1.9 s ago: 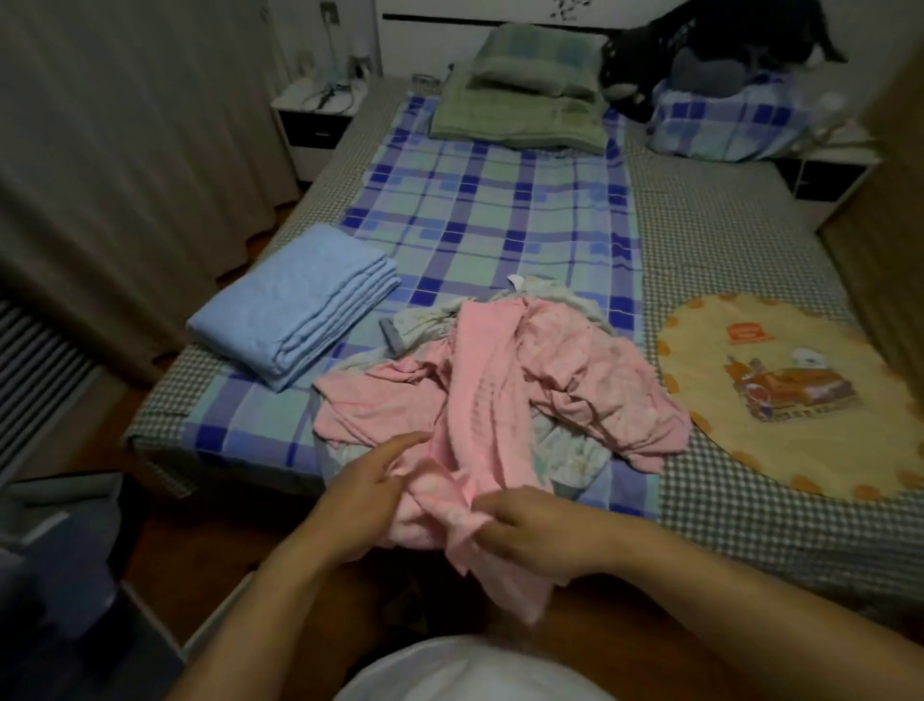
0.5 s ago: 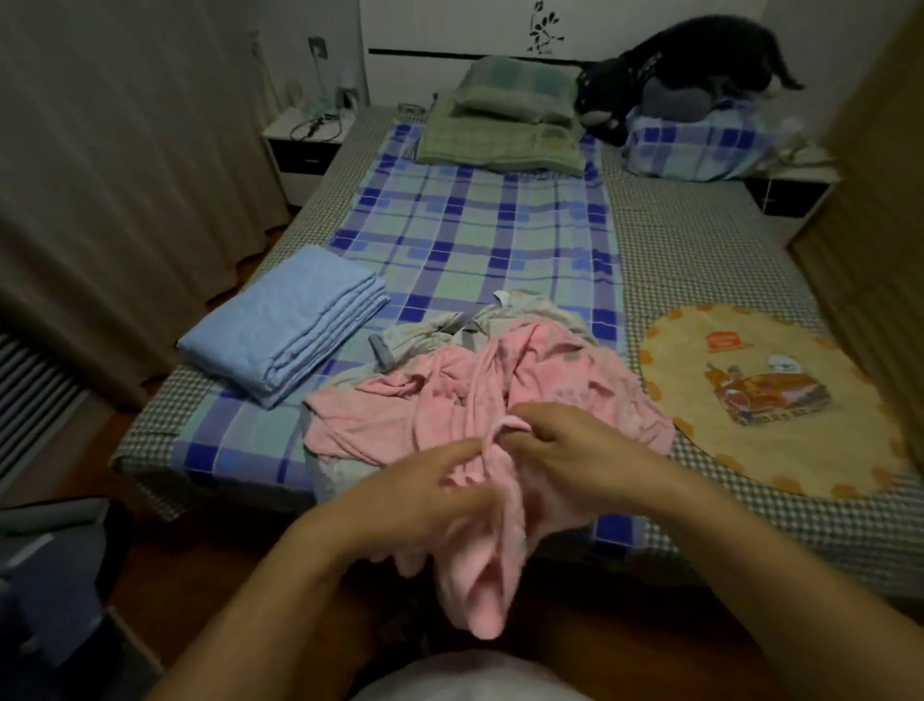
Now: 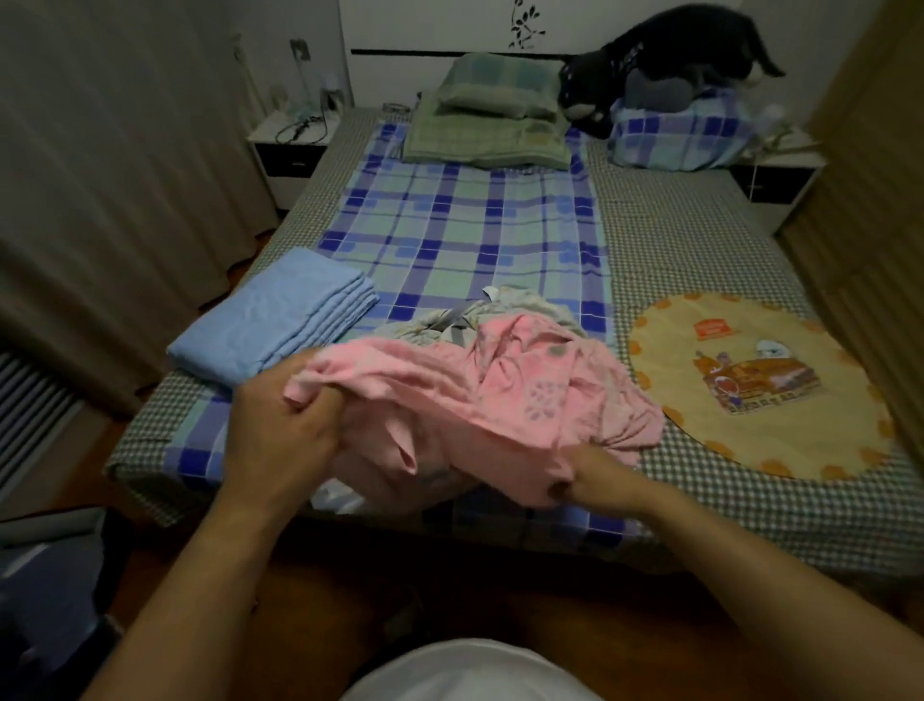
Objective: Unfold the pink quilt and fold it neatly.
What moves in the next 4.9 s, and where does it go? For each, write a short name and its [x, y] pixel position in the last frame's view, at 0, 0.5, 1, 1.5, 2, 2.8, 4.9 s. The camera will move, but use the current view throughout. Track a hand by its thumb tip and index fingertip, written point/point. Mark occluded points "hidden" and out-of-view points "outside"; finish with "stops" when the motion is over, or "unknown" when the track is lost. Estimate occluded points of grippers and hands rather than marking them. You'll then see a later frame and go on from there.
pink floral quilt: [484, 397] [495, 421] [519, 409] [504, 440] outside [558, 267] [387, 282]
left hand: [338, 367]/[363, 354] [475, 490]/[473, 387] [430, 418]/[449, 421] [343, 513]/[331, 506] unknown
right hand: [549, 490]/[558, 486] [492, 402]/[490, 421] [591, 476]/[578, 469] [650, 600]/[641, 574] unknown

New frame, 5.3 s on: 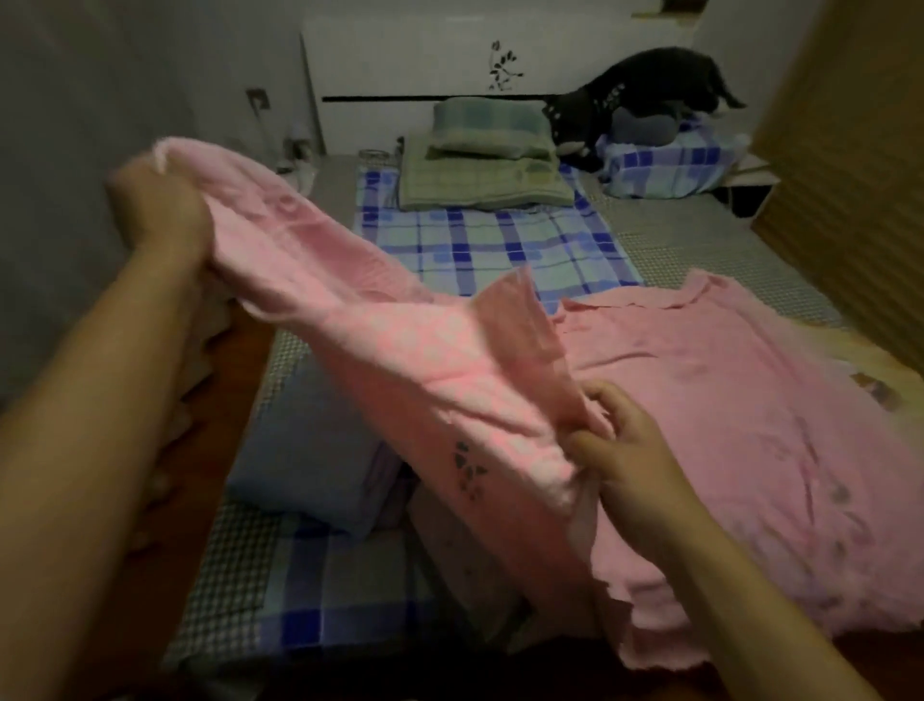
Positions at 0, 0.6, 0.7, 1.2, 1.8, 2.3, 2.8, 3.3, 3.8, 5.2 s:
pink floral quilt: [635, 390] [436, 404] [407, 397] [392, 378] [414, 395] [476, 448] [508, 439] [508, 439] [676, 429] outside
left hand: [165, 179]/[172, 199] [87, 448]/[89, 456] [68, 461]/[67, 466] [258, 466]/[267, 459] [307, 488]/[307, 469] outside/[134, 698] [465, 636]/[462, 631] [667, 527]/[672, 529] [827, 540]/[838, 543] outside
right hand: [560, 443]/[550, 405] [343, 469]/[337, 482] [337, 460]/[317, 459] [291, 430]/[266, 433] [327, 459]/[353, 454] [457, 607]/[455, 611] outside outside outside/[920, 555] outside

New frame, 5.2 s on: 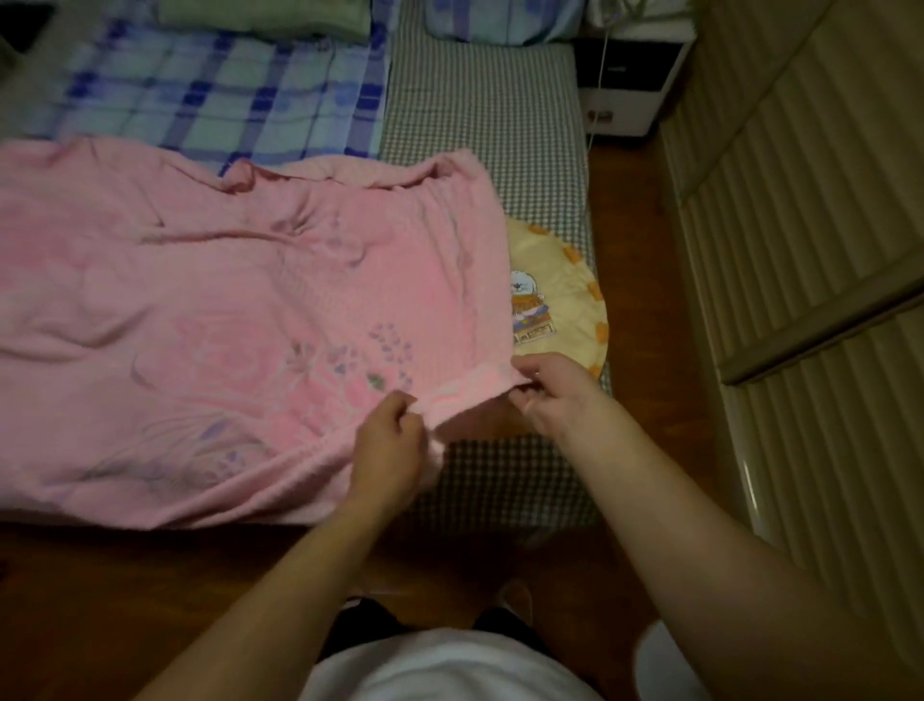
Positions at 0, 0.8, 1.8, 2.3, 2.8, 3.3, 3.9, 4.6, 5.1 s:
pink floral quilt: [188, 325] [314, 252] [176, 196] outside outside outside outside outside outside
left hand: [411, 416]/[424, 417] [380, 271]/[375, 276] [348, 284]/[366, 283] [273, 340]/[291, 330] outside outside outside outside outside
right hand: [506, 372]/[506, 361] [472, 217]/[483, 211] [402, 150]/[410, 170] [395, 152]/[366, 152] outside/[53, 309] outside outside outside outside

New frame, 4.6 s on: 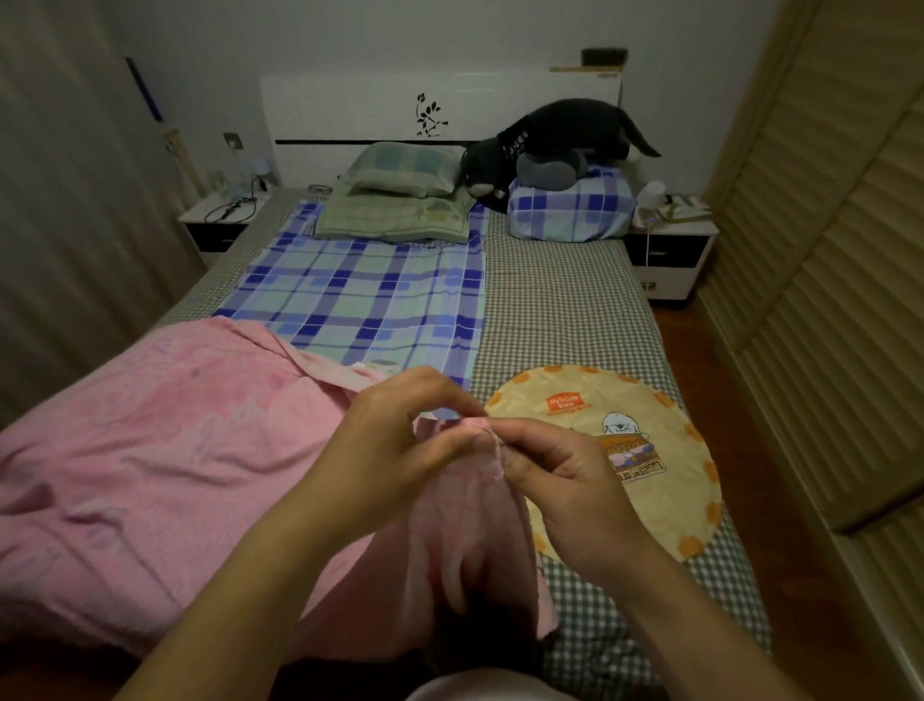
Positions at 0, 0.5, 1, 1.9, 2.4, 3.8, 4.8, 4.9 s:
pink floral quilt: [224, 477] [222, 492] [190, 493] [277, 528] [375, 460] [351, 420] [310, 452] [309, 448]
left hand: [492, 431]/[489, 415] [441, 384]/[434, 397] [432, 413]/[431, 397] [350, 171]/[376, 184] [460, 199]/[488, 203] [501, 464]/[483, 460] [398, 502]/[397, 520] [385, 504]/[384, 515]
right hand: [489, 446]/[468, 423] [483, 424]/[468, 419] [470, 393]/[456, 386] [567, 487]/[553, 485] [752, 402]/[717, 388] [638, 335]/[628, 351] [651, 237]/[636, 258] [652, 232]/[639, 255]

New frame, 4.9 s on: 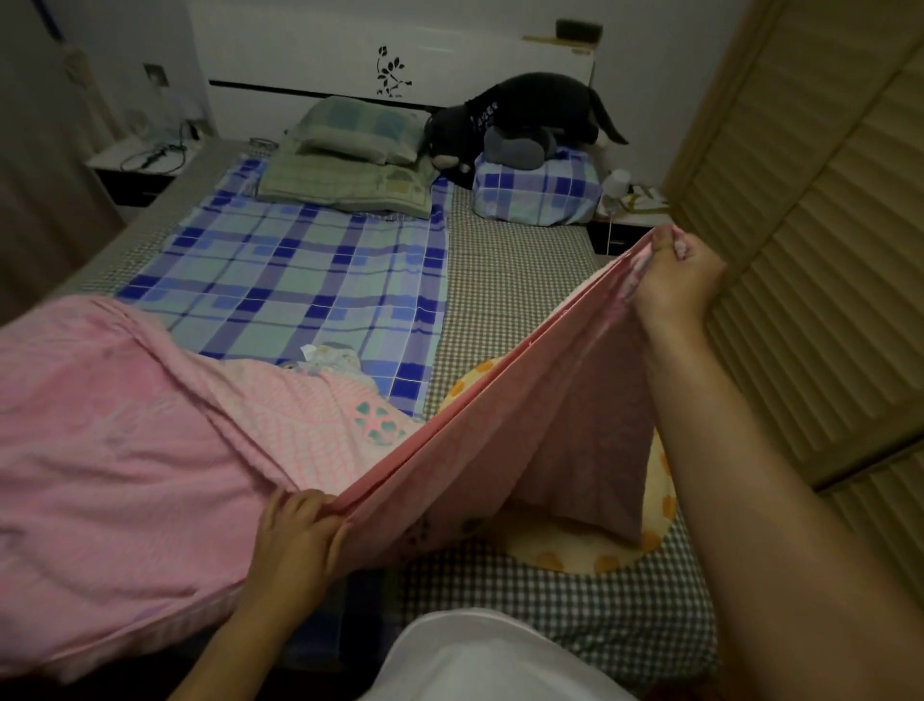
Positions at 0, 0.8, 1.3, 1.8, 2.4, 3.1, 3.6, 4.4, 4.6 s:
pink floral quilt: [253, 470] [184, 460] [180, 501] [198, 498] [186, 494] [307, 349] [180, 340] [262, 467] [185, 456]
left hand: [345, 523]/[342, 534] [256, 505]/[270, 503] [291, 542]/[300, 525] [301, 537]/[321, 513] [252, 540]/[259, 531] [150, 94]/[177, 84] [289, 328]/[292, 336] [393, 515]/[402, 508] [350, 509]/[347, 502]
right hand: [663, 231]/[651, 257] [619, 264]/[606, 271] [614, 271]/[612, 274] [625, 269]/[620, 274] [615, 265]/[607, 268] [707, 104]/[699, 111] [750, 292]/[729, 302] [567, 449]/[567, 469] [361, 511]/[362, 476]

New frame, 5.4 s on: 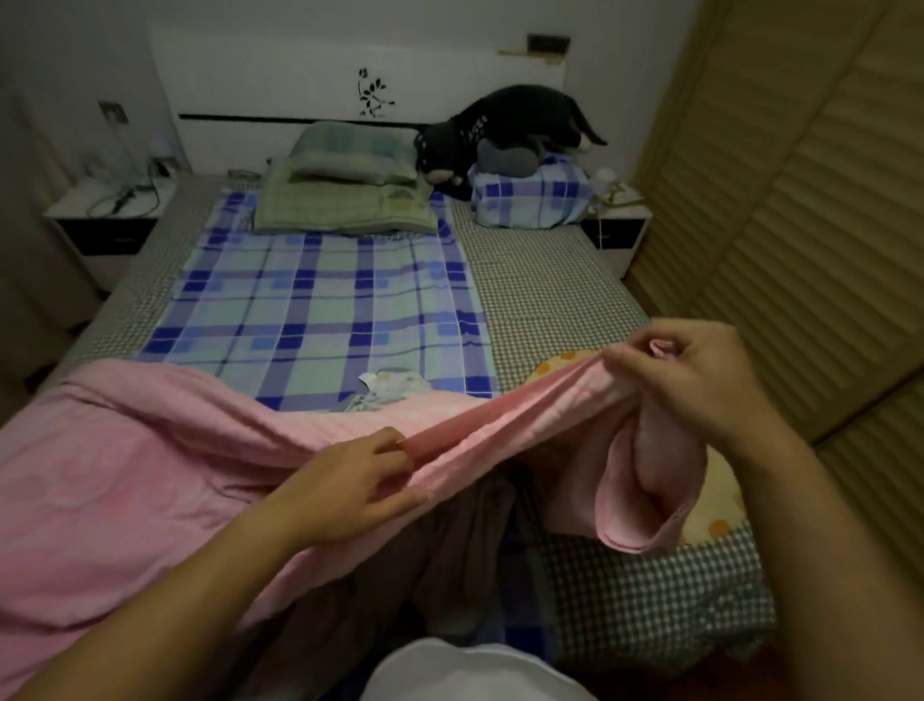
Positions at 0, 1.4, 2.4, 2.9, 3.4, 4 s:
pink floral quilt: [296, 463] [240, 488] [265, 521] [274, 528] [333, 206] [359, 428]
left hand: [424, 494]/[411, 484] [318, 520]/[319, 538] [263, 516]/[264, 517] [236, 547]/[244, 538] outside [366, 503]/[348, 510]
right hand: [604, 355]/[610, 361] [549, 229]/[547, 243] [556, 254]/[549, 253] [556, 605]/[560, 608] outside [651, 438]/[647, 426]

